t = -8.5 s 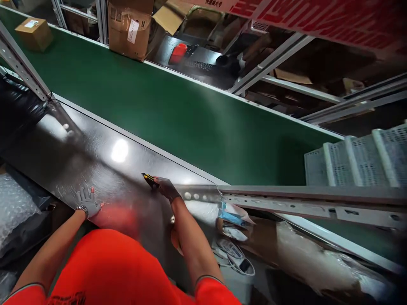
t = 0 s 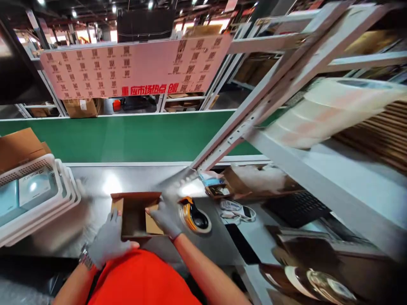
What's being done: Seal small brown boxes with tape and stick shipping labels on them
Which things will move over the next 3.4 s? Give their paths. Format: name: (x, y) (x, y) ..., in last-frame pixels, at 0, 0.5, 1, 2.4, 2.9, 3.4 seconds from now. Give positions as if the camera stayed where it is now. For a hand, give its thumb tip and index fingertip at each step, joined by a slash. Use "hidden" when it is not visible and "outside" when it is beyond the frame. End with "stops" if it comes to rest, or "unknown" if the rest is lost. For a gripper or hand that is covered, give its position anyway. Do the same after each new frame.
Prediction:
small brown cardboard box: (137, 215) (137, 219) (138, 224) (142, 230) (137, 233) (136, 230)
orange tape dispenser: (195, 216) (195, 216) (195, 216) hidden hidden (142, 226)
left hand: (133, 243)/(126, 214) (130, 221)/(106, 198) (120, 212)/(120, 211) (121, 200)/(122, 206) (104, 204)/(104, 213) (113, 215)/(112, 220)

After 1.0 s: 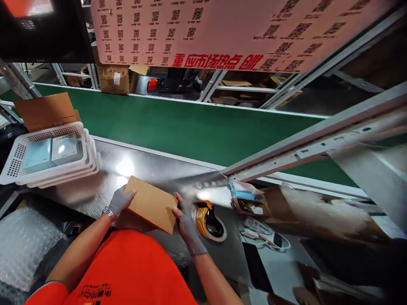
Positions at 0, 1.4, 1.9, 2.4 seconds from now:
orange tape dispenser: (209, 221) hidden hidden (157, 209)
left hand: (134, 191)/(134, 189) (138, 179)/(138, 185) (121, 179)/(119, 186) (126, 191)/(125, 195)

